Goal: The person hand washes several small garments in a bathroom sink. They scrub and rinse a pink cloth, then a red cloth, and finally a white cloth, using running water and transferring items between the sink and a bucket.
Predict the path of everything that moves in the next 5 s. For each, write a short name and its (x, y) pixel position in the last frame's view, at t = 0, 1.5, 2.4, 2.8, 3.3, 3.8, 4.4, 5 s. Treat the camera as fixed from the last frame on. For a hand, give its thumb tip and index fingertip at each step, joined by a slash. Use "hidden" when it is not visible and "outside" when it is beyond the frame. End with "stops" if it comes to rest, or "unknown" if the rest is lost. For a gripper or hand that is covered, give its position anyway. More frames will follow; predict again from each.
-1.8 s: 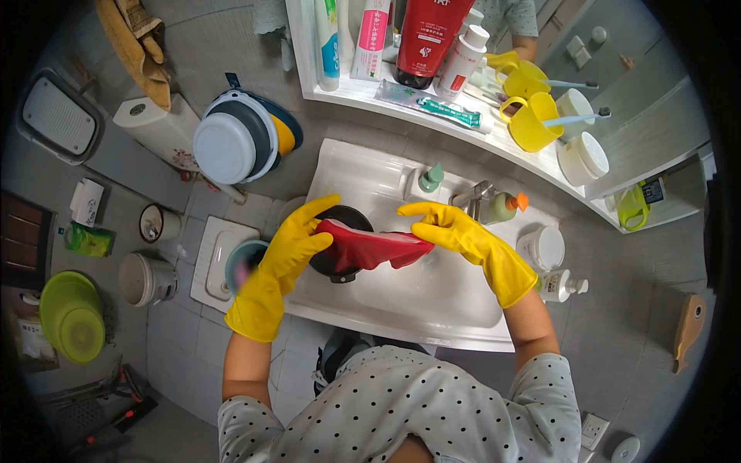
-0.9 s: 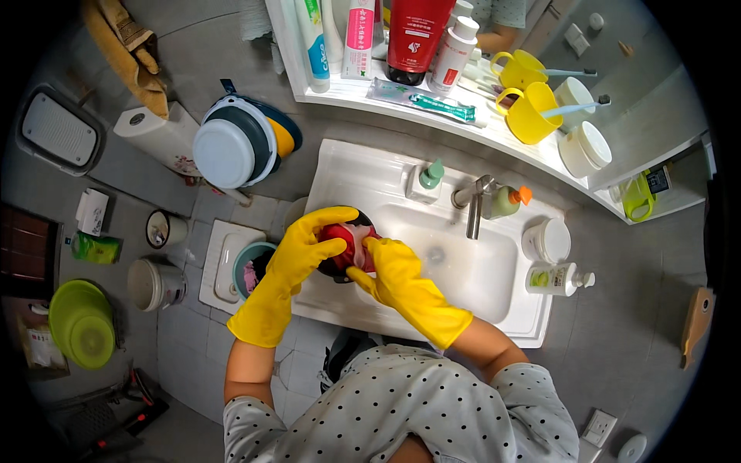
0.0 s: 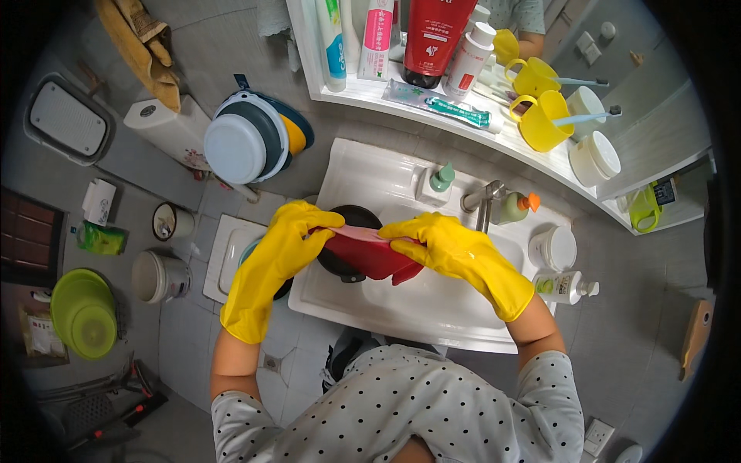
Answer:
red cloth with pink lining: (373, 253) (365, 250) (462, 273) (454, 262) (437, 263) (431, 264) (434, 254) (429, 270)
left hand: (324, 234)/(335, 221) (341, 226)/(344, 219) (434, 246)/(434, 247) (465, 267)/(460, 267) (459, 264)/(451, 253) (434, 266)/(428, 258) (427, 276)/(431, 268) (466, 273)/(474, 264)
right hand: (399, 244)/(391, 231) (387, 233)/(383, 232) (469, 254)/(458, 253) (457, 303)/(458, 278) (445, 303)/(447, 286) (419, 262)/(416, 261) (409, 273)/(409, 265) unknown

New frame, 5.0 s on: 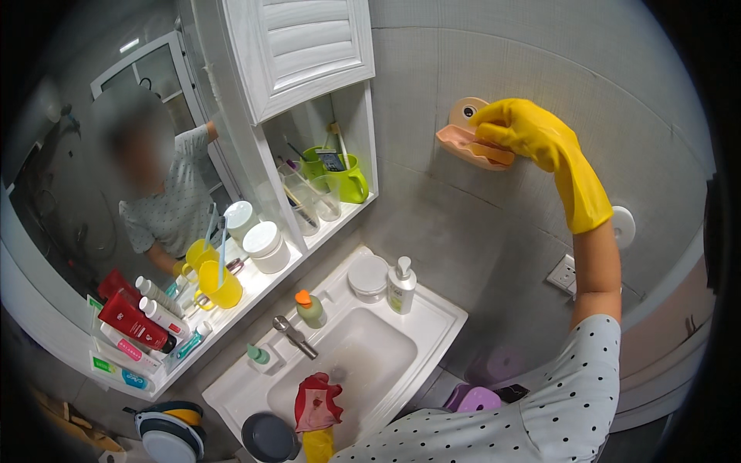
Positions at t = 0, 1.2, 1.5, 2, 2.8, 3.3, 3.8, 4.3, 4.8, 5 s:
red cloth with pink lining: (317, 402) (319, 412) (314, 421) (320, 414) (324, 424) (322, 421) (336, 431) (329, 405) (309, 421) (329, 421)
small yellow soap bar: (491, 141) hidden hidden (354, 423) (354, 423) (354, 423) (312, 389) (305, 389) (296, 390) (291, 390)
left hand: (337, 375)/(335, 364) (344, 384)/(328, 375) (334, 387)/(319, 382) (328, 401)/(316, 398) (334, 415)/(320, 408) (326, 410)/(316, 403) (341, 430)/(337, 427) (347, 409)/(329, 402) (332, 398)/(319, 394) (313, 410)/(318, 402)
right hand: (488, 128)/(484, 126) (316, 408)/(301, 404) (327, 425)/(315, 426) (324, 382)/(319, 383) (351, 370)/(356, 358) (356, 362)/(353, 360) (330, 394)/(322, 391) (322, 423)/(307, 424) (317, 415)/(305, 411) (314, 400)/(306, 398)

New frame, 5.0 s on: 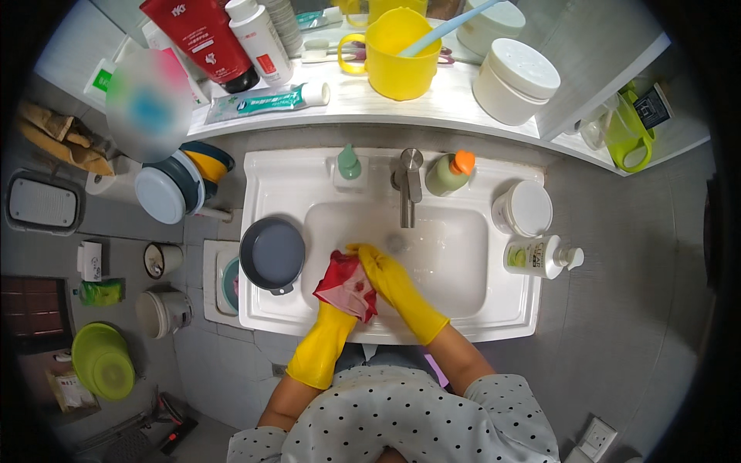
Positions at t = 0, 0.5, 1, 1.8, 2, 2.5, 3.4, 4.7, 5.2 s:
red cloth with pink lining: (346, 286) (353, 281) (348, 275) (389, 280) (380, 268) (386, 290) (377, 291) (357, 293) (362, 280)
small yellow soap bar: (353, 249) (390, 250) (437, 251) hidden hidden hidden hidden hidden hidden
left hand: (345, 262)/(356, 258) (391, 284)/(380, 263) (361, 260)/(373, 257) (425, 295)/(413, 295) (408, 286)/(400, 279) (391, 274)/(404, 267) (372, 261)/(377, 263) (357, 271)/(356, 266) (354, 265)/(359, 262)
right hand: (357, 259)/(351, 247) (356, 246)/(342, 247) (425, 249)/(407, 241) unknown

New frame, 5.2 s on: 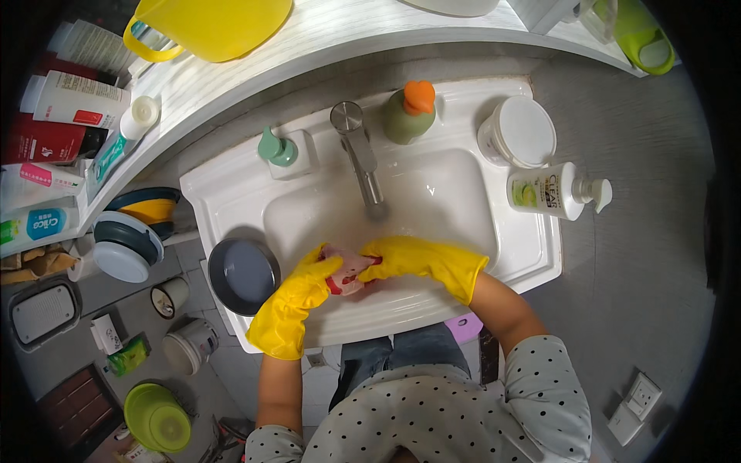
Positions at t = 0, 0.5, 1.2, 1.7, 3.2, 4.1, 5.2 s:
red cloth with pink lining: (348, 271) (362, 260) (375, 258) (388, 233) (351, 285) (375, 228) (336, 260)
left hand: (333, 258)/(340, 249) (331, 251)/(339, 239) (347, 244)/(357, 241) (346, 248)/(355, 245) (342, 250)/(347, 247) (324, 247)/(330, 243) (304, 238)/(310, 237)
right hand: (363, 279)/(369, 268) (366, 247)/(367, 257) (343, 233)/(347, 230) (332, 260)/(334, 249) (324, 250)/(324, 247) (320, 251)/(317, 243) (341, 225)/(334, 215)

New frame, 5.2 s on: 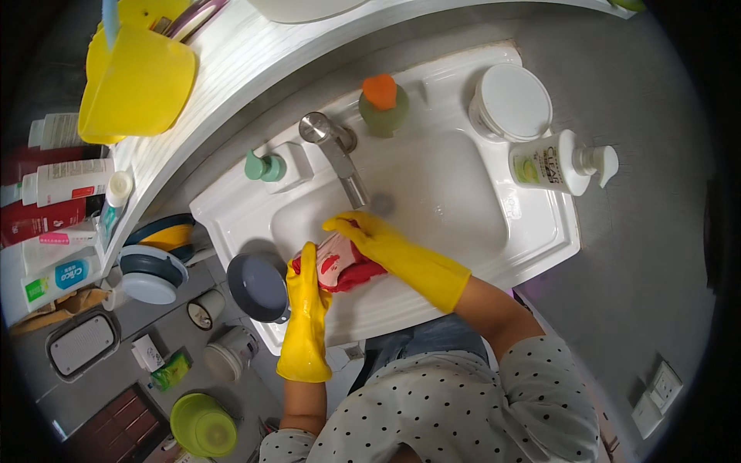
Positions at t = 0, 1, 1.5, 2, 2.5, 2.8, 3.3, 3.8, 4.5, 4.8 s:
red cloth with pink lining: (340, 263) (356, 280) (362, 286) (343, 276) (357, 289) (341, 274) (354, 263) (344, 247) (376, 223) (388, 219)
left hand: (308, 246)/(314, 244) (333, 259)/(340, 253) (335, 253)/(347, 246) (315, 258)/(330, 254) (341, 258)/(347, 256) (303, 271)/(317, 261) (319, 261)/(322, 253) (318, 247)/(324, 236) (354, 234)/(331, 219) (368, 232)/(359, 222)
right hand: (338, 230)/(332, 220) (318, 279)/(316, 263) (320, 257)/(322, 249) (342, 255)/(331, 239) (333, 262)/(329, 254) (357, 251)/(340, 228) (405, 177)/(404, 169) (355, 236)/(350, 221) (403, 235)/(387, 200) (414, 226)/(391, 193)

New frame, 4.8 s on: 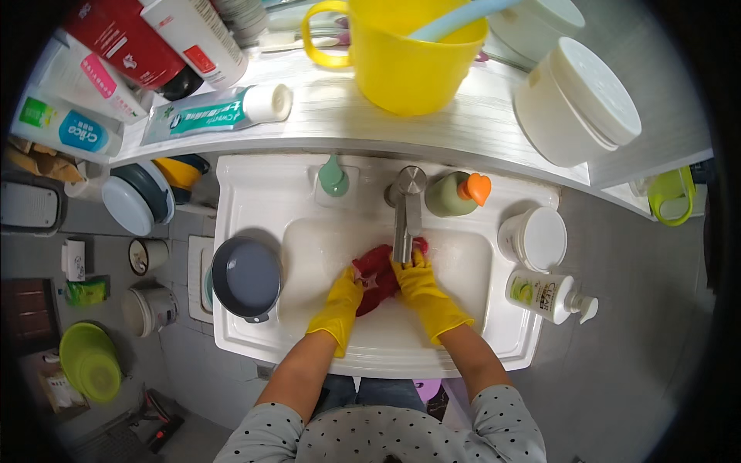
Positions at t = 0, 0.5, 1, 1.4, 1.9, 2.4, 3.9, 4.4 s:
red cloth with pink lining: (377, 275) (373, 281) (373, 281) (372, 281) (367, 291) (384, 280) (383, 296) (376, 325)
left hand: (354, 277)/(349, 264) (353, 273)/(353, 265) (368, 268)/(376, 269) (368, 283)/(360, 275) (358, 261)/(371, 261) (370, 267)/(369, 265) (327, 274)/(369, 257) (392, 276)/(388, 273)
right hand: (396, 292)/(392, 255) (399, 287)/(392, 253) (349, 288)/(344, 271) (392, 278)/(393, 248) (364, 302)/(361, 268) (390, 272)/(394, 248) (397, 290)/(362, 286) (351, 313)/(355, 312)

